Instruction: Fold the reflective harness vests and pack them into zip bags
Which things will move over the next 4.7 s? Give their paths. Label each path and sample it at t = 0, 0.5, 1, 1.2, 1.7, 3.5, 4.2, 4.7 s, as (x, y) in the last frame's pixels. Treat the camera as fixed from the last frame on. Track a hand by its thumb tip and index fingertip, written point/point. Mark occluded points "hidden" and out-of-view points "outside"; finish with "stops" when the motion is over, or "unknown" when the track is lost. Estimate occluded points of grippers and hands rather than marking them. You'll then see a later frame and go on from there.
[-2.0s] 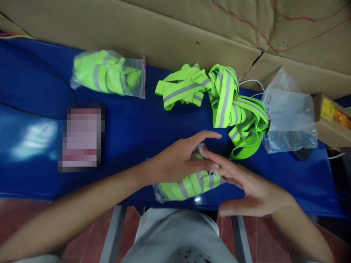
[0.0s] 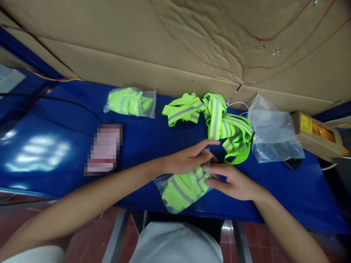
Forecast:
zip bag with folded reflective vest: (185, 186) (188, 174) (185, 169) (183, 168) (184, 172) (188, 196) (187, 201) (186, 196)
left hand: (215, 155)/(218, 143) (192, 142)/(201, 146) (193, 150)/(195, 149) (190, 137)/(193, 143) (187, 137)/(196, 144) unknown
right hand: (206, 183)/(204, 180) (210, 162)/(209, 159) (212, 156)/(215, 161) (213, 156)/(213, 160) (211, 157)/(215, 162) (204, 171)/(208, 174) (200, 172)/(201, 171) (201, 169)/(202, 170)

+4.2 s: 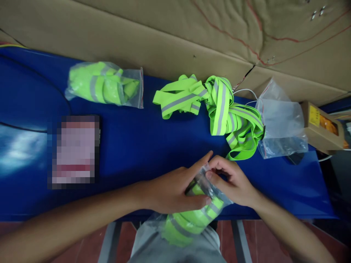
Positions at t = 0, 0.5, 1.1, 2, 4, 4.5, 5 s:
zip bag with folded reflective vest: (192, 213) (192, 209) (192, 208) (191, 211) (110, 69) (130, 100) (130, 100)
left hand: (209, 202)/(212, 155) (206, 170)/(208, 164) (205, 168)/(202, 169) (203, 171)/(205, 171) (190, 156)/(199, 151) (172, 132)/(169, 136) (198, 143)/(203, 133)
right hand: (206, 176)/(206, 175) (206, 172)/(208, 174) (207, 174)/(210, 176) (207, 174)/(209, 175) (117, 60)/(124, 63) (261, 116)/(254, 110) (241, 134)/(250, 117)

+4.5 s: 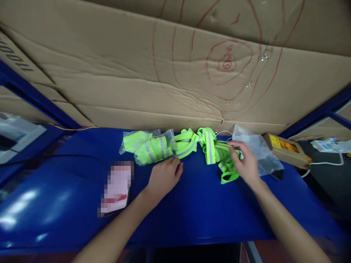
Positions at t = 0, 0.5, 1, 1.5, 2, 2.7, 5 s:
neon reflective harness vest: (227, 160) (227, 160) (229, 175) (234, 178) (223, 172) (217, 193) hidden
left hand: (180, 165)/(178, 169) (198, 170)/(200, 163) (213, 176)/(210, 163) (196, 182)/(208, 163) (213, 187)/(216, 171) (224, 243)/(225, 231) unknown
right hand: (227, 148)/(225, 145) (226, 160)/(229, 148) (232, 167)/(227, 167) (235, 163)/(231, 169) (224, 180)/(218, 164) (228, 169)/(225, 166) unknown

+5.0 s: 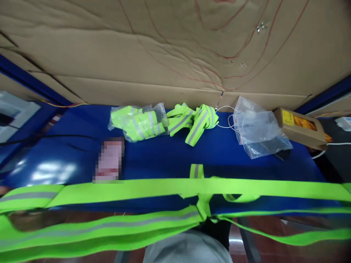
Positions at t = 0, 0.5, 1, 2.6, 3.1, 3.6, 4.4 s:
neon reflective harness vest: hidden hidden (220, 224) (196, 177) (204, 176) (199, 176) (202, 180)

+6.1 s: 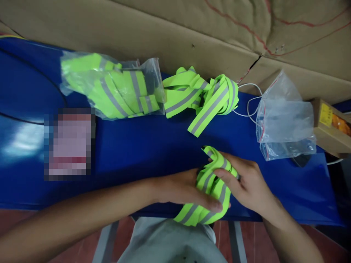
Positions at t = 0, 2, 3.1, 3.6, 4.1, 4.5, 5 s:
neon reflective harness vest: (211, 187) (257, 202) (218, 183) (203, 190) (213, 189) (206, 191) (199, 195)
left hand: (227, 213)/(226, 203) (211, 167)/(221, 131) (228, 197)/(224, 215) (224, 195)/(220, 219) (221, 215)/(237, 222) (217, 198)/(230, 205) (212, 209)/(228, 212)
right hand: (214, 172)/(208, 159) (328, 187)/(293, 194) (227, 147)/(216, 155) (208, 185)/(196, 160) (221, 160)/(215, 159) (215, 161)/(208, 149) (199, 182)/(199, 155)

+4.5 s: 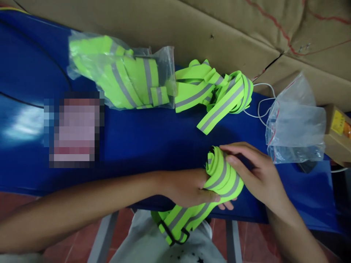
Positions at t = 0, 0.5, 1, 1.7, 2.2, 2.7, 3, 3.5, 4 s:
neon reflective harness vest: (214, 190) (208, 194) (214, 193) (211, 196) (209, 201) (227, 186) (234, 177) (232, 180) (228, 186)
left hand: (225, 198)/(236, 206) (221, 209)/(237, 213) (223, 231)/(241, 215) (223, 217)/(235, 218) (233, 210)/(242, 218) (228, 235)/(241, 205) (232, 216)/(223, 215) (234, 214)/(221, 232) (217, 196)/(218, 210)
right hand: (225, 161)/(218, 148) (207, 181)/(208, 153) (233, 160)/(231, 170) (223, 165)/(216, 152) (209, 183)/(207, 155) (231, 162)/(236, 138) (238, 156)/(236, 140) (238, 146)/(221, 164) (230, 161)/(222, 156)

